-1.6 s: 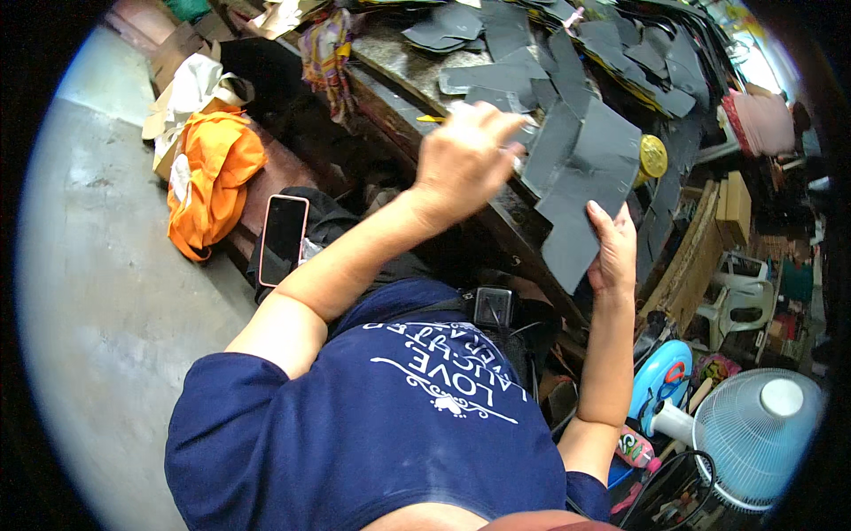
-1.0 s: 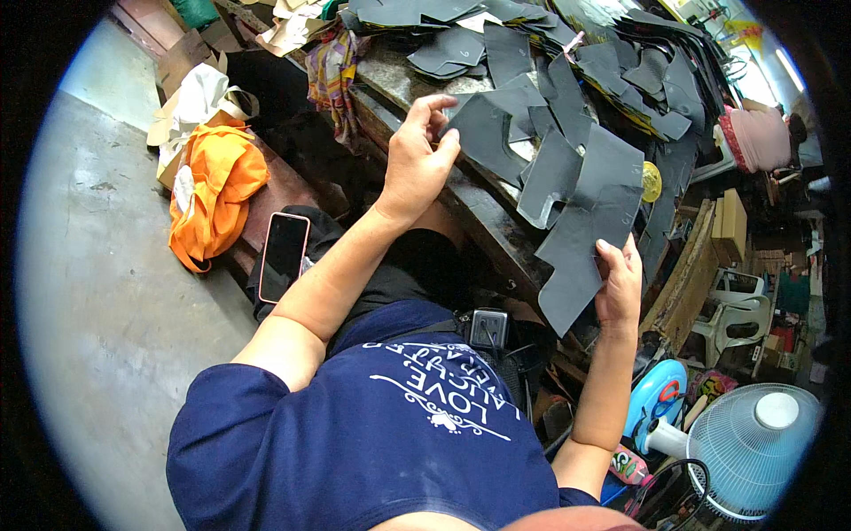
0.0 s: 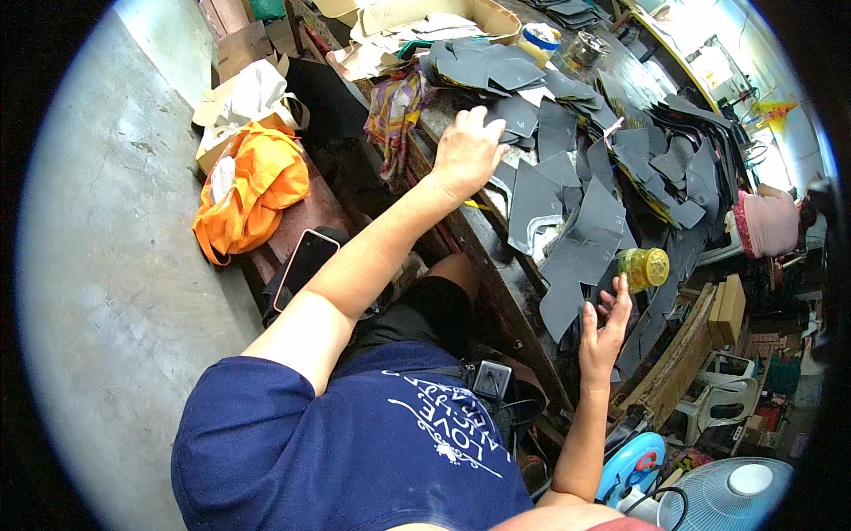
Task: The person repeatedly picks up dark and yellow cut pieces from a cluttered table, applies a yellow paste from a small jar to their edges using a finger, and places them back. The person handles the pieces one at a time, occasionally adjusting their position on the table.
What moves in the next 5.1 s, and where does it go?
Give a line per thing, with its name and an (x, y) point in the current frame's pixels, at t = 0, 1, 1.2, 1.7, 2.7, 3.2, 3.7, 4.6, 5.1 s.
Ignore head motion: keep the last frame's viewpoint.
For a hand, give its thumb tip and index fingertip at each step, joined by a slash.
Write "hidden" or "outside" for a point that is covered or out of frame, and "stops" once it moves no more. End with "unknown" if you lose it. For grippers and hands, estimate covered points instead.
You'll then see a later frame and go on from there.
dark grey notched piece: (516, 114) (527, 131) (540, 136) stops
stack of yellow-backed grey pieces: (465, 62) (465, 62) (465, 62) (465, 62) (477, 59) (474, 46) (471, 65) (453, 55) (467, 58)
left hand: (507, 147)/(502, 123) (519, 160)/(504, 138) (526, 167)/(538, 151) (541, 430)/(558, 471) (480, 76)/(466, 53) (477, 47)/(463, 47) (482, 94)/(471, 78) (433, 53)/(442, 47) (444, 49)/(458, 48)
right hand: (587, 304)/(623, 274) (586, 306)/(610, 275) stops

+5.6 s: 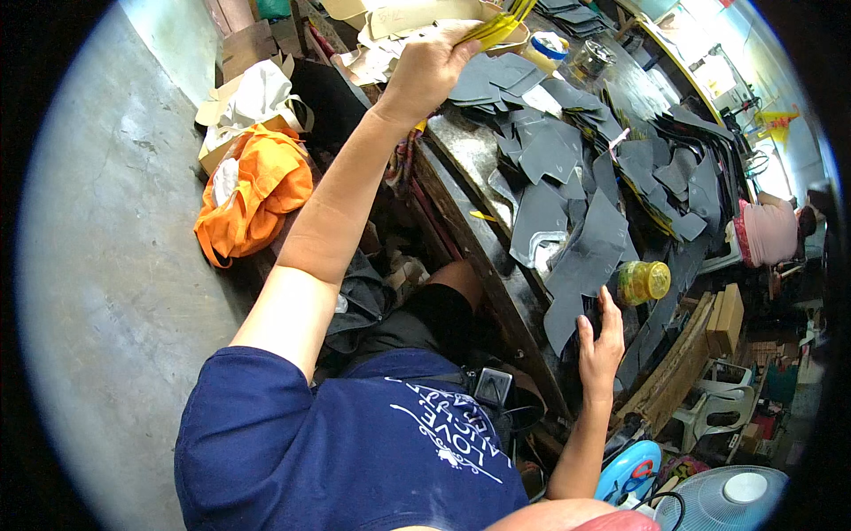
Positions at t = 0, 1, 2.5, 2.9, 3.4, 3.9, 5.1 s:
dark grey notched piece: (549, 149) (549, 149) (549, 149) (552, 148) (591, 144) (603, 270) (601, 261)
yellow jar lid: (658, 280) (659, 280) (669, 268) (632, 240) stops
left hand: (474, 48)/(478, 34) (639, 284)/(663, 251) (672, 281)/(656, 265) (542, 171)/(520, 147) (569, 157)/(565, 148) (591, 300)/(592, 290) (585, 281)/(586, 266)
right hand: (584, 318)/(605, 289) (632, 289)/(690, 281) (650, 296)/(669, 280) (637, 308)/(659, 289) (661, 310)/(682, 284) (624, 305)/(655, 273) (590, 342)/(592, 310)

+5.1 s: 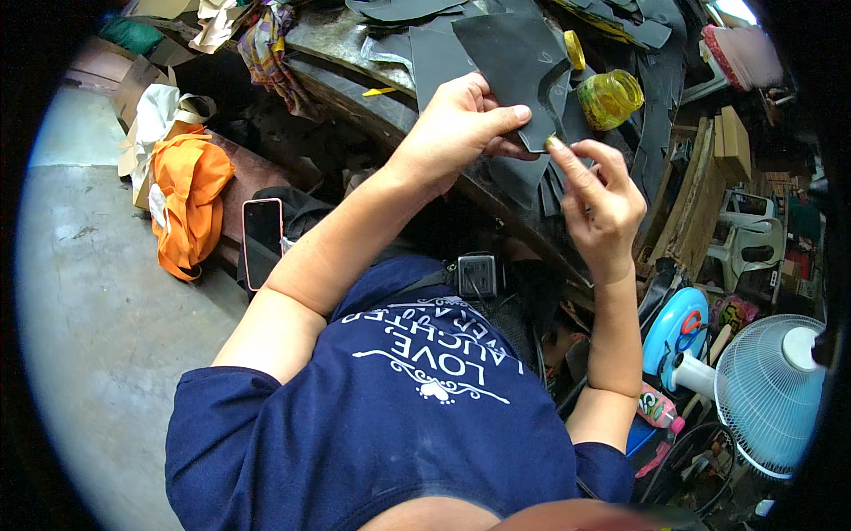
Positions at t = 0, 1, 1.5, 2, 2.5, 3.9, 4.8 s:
dark grey notched piece: (388, 49) (388, 49) (388, 49) (388, 49) (388, 49) (524, 39) (519, 28)
dark grey notched piece: (516, 69) (517, 147) stops
dark grey notched piece: (436, 56) (436, 56) (431, 53) (507, 46) (514, 52) (533, 79) (533, 79)
left hand: (528, 110)/(526, 96) (474, 87)/(452, 69) (445, 85)/(410, 73) (510, 79)/(493, 69) (524, 85)/(508, 62) (508, 39)/(505, 38) (499, 50)/(497, 50)
right hand: (571, 185)/(552, 143) (620, 73)/(628, 73) (658, 94)/(648, 104) (636, 128)/(621, 121) (588, 123)/(613, 81) (598, 153)/(625, 113) (599, 143)/(643, 107)

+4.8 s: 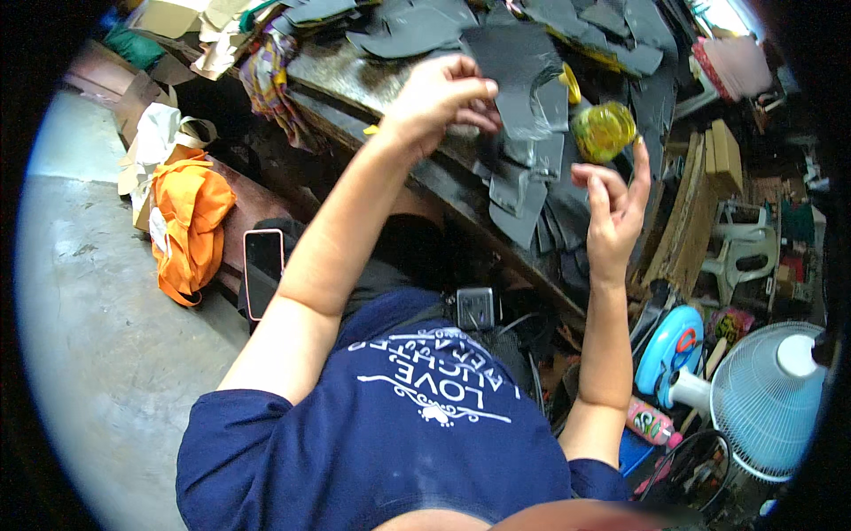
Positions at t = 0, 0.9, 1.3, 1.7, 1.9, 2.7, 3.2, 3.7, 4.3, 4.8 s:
dark grey notched piece: (519, 73) (493, 73) (493, 73) (496, 74) (495, 73) (508, 79) (524, 64) outside outside outside
left hand: (497, 88)/(495, 86) (491, 95)/(495, 104) (490, 94)/(495, 102) (489, 94)/(496, 96) (484, 87)/(488, 85) (485, 78)/(485, 72) (499, 69)/(499, 56) outside (408, 58)/(382, 43) (440, 70)/(430, 47)
right hand: (593, 177)/(635, 139) (575, 188)/(617, 152) (574, 188)/(616, 153) (574, 189)/(616, 153) (574, 189)/(616, 153) (571, 189)/(611, 153) (573, 189)/(613, 152) stops

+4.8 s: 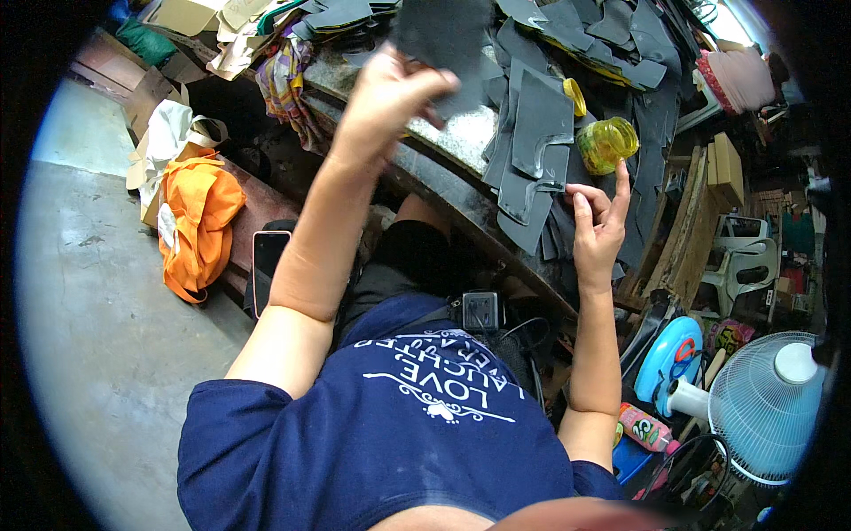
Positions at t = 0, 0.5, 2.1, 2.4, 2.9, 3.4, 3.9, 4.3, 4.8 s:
dark grey notched piece: (443, 40) (526, 132) (495, 203) (495, 204) (486, 175) (480, 190) (499, 208) (503, 207) (438, 193)
left hand: (454, 82)/(444, 59) (530, 165)/(528, 137) (525, 165)/(521, 150) (525, 163)/(519, 155) (495, 144)/(498, 140) (504, 148)/(510, 136) (527, 158)/(536, 146) (531, 146)/(536, 135) (470, 151)/(477, 144)
right hand: (579, 195)/(620, 161) (560, 196)/(600, 145) (575, 188)/(562, 157) (571, 197)/(558, 171) (642, 133)/(634, 129) (655, 137)/(645, 141) (655, 210)/(572, 156) (589, 251)/(544, 177) (579, 267)/(553, 220)

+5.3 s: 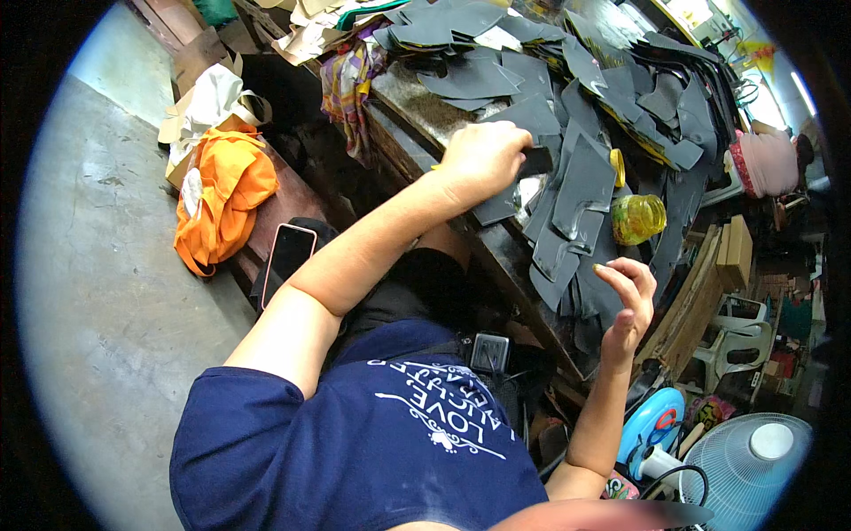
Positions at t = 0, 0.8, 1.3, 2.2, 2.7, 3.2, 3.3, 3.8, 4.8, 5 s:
dark grey notched piece: (472, 76) (525, 94) (528, 101) hidden hidden hidden hidden hidden hidden hidden
dark grey notched piece: hidden (455, 73) (455, 73) (480, 78) (504, 77) (570, 185) (568, 184) (602, 225) (546, 275) (543, 268)
left hand: (522, 158)/(524, 145) (514, 125)/(507, 104) (511, 111)/(511, 91) (466, 89)/(461, 52) (507, 113)/(501, 94) (566, 201)/(570, 180) (563, 197)/(570, 181) (598, 250)/(607, 221) (568, 239)/(561, 232) (568, 234)/(565, 227)
right hand: (627, 314)/(599, 269) (667, 309)/(645, 269) (659, 302)/(644, 268) (655, 281)/(656, 263) (691, 233)/(678, 222) (664, 197)/(662, 189) (683, 211)/(671, 205) (625, 274)/(672, 225) (615, 267)/(611, 237) (614, 277)/(610, 250)

